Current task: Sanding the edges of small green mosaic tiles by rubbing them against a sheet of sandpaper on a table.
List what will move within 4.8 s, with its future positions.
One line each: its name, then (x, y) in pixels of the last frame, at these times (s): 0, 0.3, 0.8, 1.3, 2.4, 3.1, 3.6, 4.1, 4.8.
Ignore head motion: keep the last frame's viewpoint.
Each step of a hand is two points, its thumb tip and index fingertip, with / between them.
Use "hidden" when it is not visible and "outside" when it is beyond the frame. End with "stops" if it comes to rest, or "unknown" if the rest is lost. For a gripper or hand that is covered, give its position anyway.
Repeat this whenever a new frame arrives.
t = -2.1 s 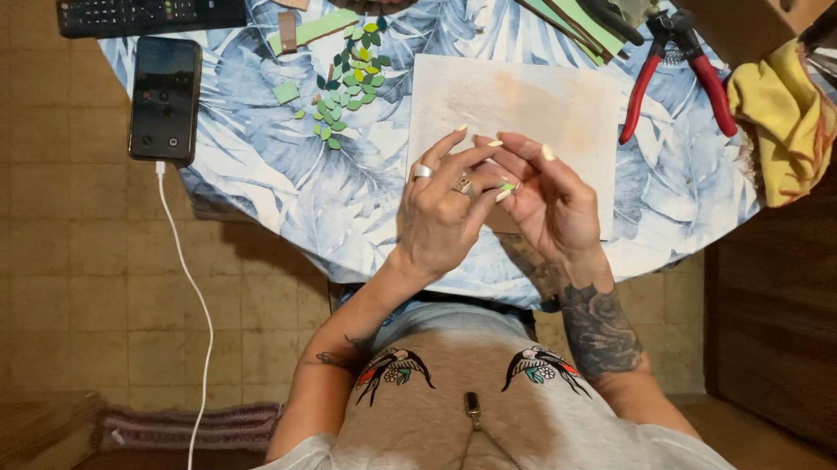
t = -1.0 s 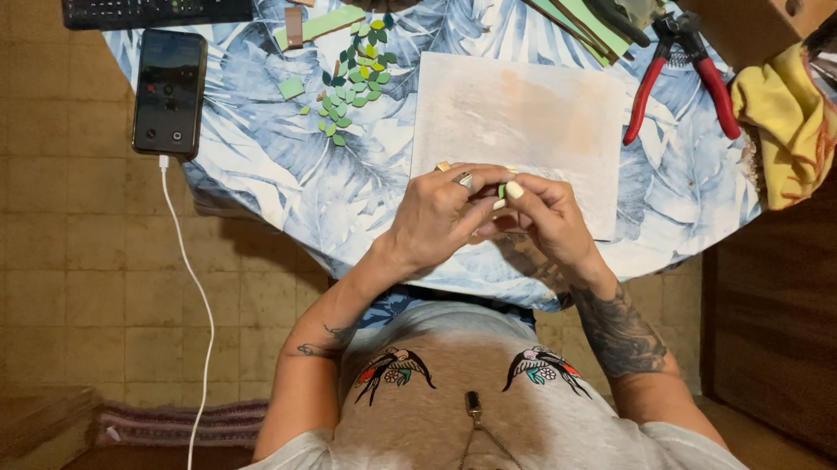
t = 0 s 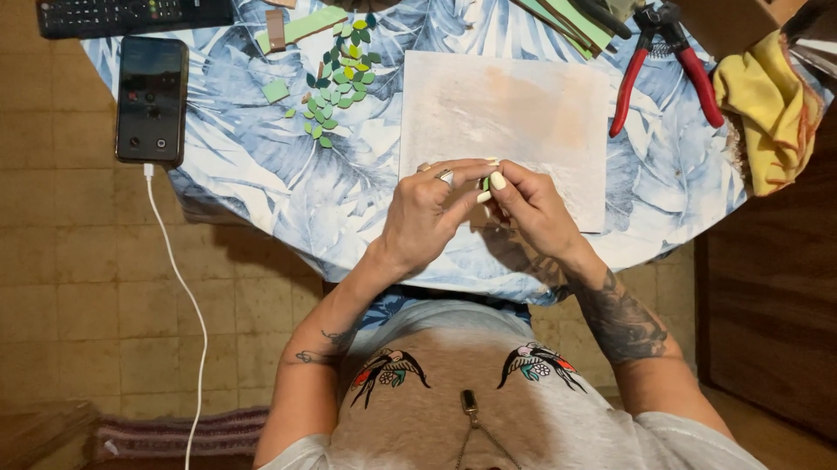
left hand: (481, 191)/(493, 169) (478, 195)/(486, 178) (485, 285)/(477, 226) (490, 297)/(476, 221) (491, 294)/(478, 221) (479, 207)/(495, 179) (491, 248)/(484, 206) (479, 278)/(480, 218) (481, 288)/(477, 219)
right hand: (496, 176)/(488, 198) (489, 180)/(485, 206) (515, 211)/(526, 206) (430, 130)/(446, 137) (586, 183)/(589, 163) (497, 185)/(495, 209) (524, 202)/(535, 196) (425, 99)/(439, 108) (414, 117)/(425, 114)

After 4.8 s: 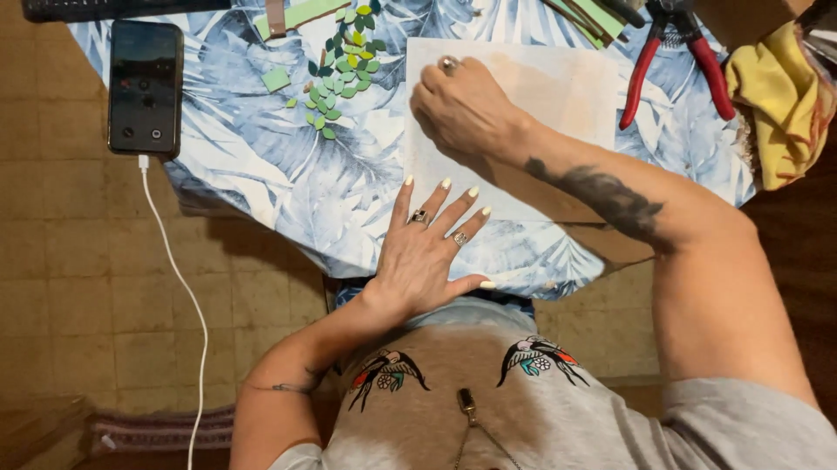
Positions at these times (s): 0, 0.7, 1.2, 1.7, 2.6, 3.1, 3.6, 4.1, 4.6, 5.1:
left hand: (490, 283)/(486, 212) (501, 203)/(503, 164) (502, 195)/(504, 184) (497, 238)/(491, 198) (512, 218)/(507, 176) (509, 206)/(526, 175) (508, 196)/(517, 177) (509, 251)/(496, 205) (508, 264)/(493, 207) (507, 271)/(496, 208)
right hand: (420, 106)/(432, 103) (529, 181)/(534, 199) (517, 178)/(522, 197) (543, 187)/(551, 184) (579, 191)/(577, 188) (536, 171)/(525, 190) (524, 172)/(516, 193) (555, 190)/(565, 190) (458, 140)/(470, 137) (439, 130)/(447, 125)

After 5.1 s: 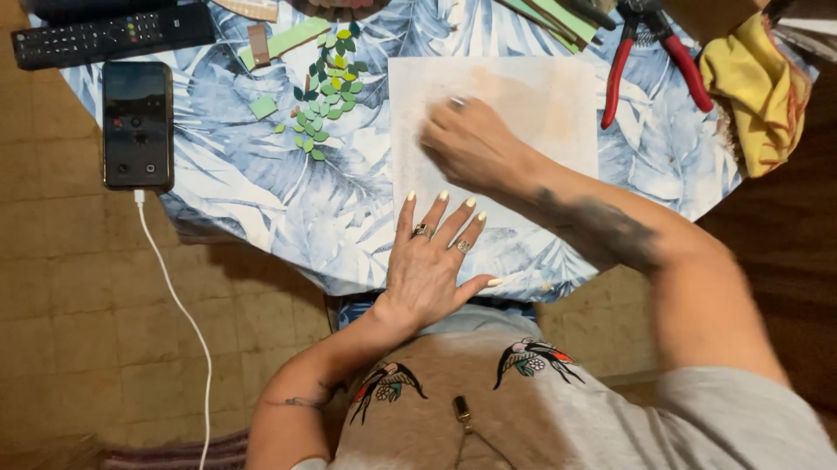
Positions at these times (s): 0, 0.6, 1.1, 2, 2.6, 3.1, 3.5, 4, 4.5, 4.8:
left hand: (498, 280)/(483, 219) (493, 282)/(481, 218) (496, 284)/(484, 218) (488, 210)/(496, 180) (487, 257)/(470, 212) (483, 261)/(466, 214) (483, 265)/(468, 212) (479, 261)/(466, 213) (472, 207)/(481, 177) (477, 202)/(482, 178)
right hand: (422, 147)/(430, 142) (461, 169)/(473, 167) (594, 193)/(600, 182) (500, 184)/(498, 209) (517, 193)/(525, 196) (460, 181)/(473, 184) (443, 168)/(454, 168) (597, 197)/(591, 191) (486, 189)/(484, 202) (486, 187)/(487, 204)

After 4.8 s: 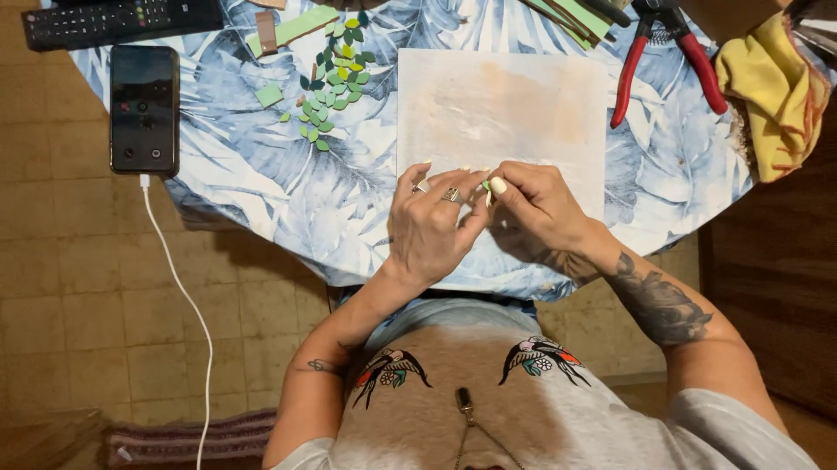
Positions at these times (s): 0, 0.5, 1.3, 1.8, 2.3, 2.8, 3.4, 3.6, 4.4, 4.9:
small green leaf-shaped mosaic tile: (487, 185) hidden hidden hidden (501, 175) (502, 176) hidden hidden hidden hidden
left hand: (482, 199)/(488, 174) (492, 254)/(481, 203) (489, 268)/(475, 205) (480, 265)/(475, 208) (485, 201)/(502, 156) (480, 197)/(504, 161) (494, 242)/(501, 200) (487, 257)/(487, 212) (488, 275)/(483, 214) (493, 282)/(483, 215)
right hand: (492, 184)/(492, 201) (498, 177)/(505, 179) (436, 143)/(443, 139) (623, 224)/(605, 208) (504, 178)/(493, 186) (514, 179)/(493, 191) (535, 200)/(543, 195) (509, 193)/(512, 189) (517, 204)/(523, 194) (515, 200)/(517, 195)

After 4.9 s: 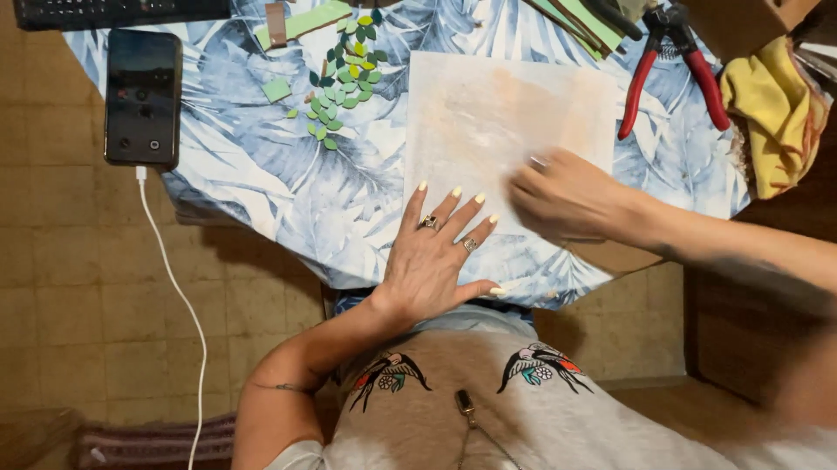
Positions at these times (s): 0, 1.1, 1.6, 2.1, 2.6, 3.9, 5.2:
small green leaf-shaped mosaic tile: hidden (517, 180) (509, 202) (504, 203) (509, 208) hidden (519, 193)
left hand: (503, 290)/(493, 222) (499, 190)/(525, 163) (506, 177)/(520, 188) (506, 189)/(516, 194) (505, 209)/(503, 196) (501, 253)/(492, 206) (517, 212)/(526, 176)
right hand: (524, 207)/(527, 203) (527, 181)/(508, 192) (513, 202)/(503, 215) (509, 208)/(501, 221) (518, 207)/(514, 219) (535, 206)/(533, 197) (527, 212)/(510, 214)

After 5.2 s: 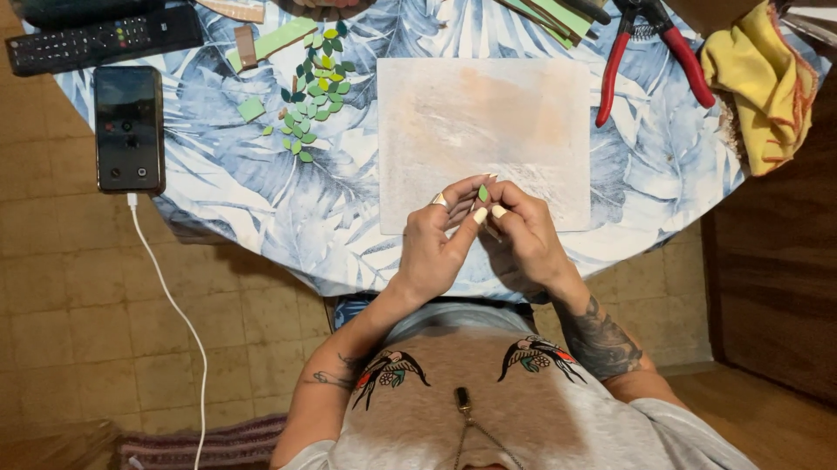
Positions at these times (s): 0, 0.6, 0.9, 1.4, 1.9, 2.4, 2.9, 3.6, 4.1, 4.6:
small green leaf-shaped mosaic tile: (483, 193) (484, 206) (480, 208) (481, 210) (481, 210) hidden hidden hidden (485, 206) (482, 208)
left hand: (480, 213)/(486, 177) (483, 213)/(494, 189) (479, 215)/(483, 193) (478, 217)/(482, 204) (478, 224)/(481, 204) (480, 246)/(475, 214) (480, 266)/(470, 220) (483, 266)/(471, 220) (474, 222)/(486, 188) (472, 228)/(483, 196)
right hand: (493, 211)/(478, 214) (495, 195)/(477, 215) (484, 192)/(487, 233) (486, 196)/(485, 227) (486, 202)/(482, 226) (501, 200)/(512, 202) (447, 175)/(457, 175) (528, 213)/(527, 207) (494, 203)/(489, 224) (488, 198)/(485, 210)

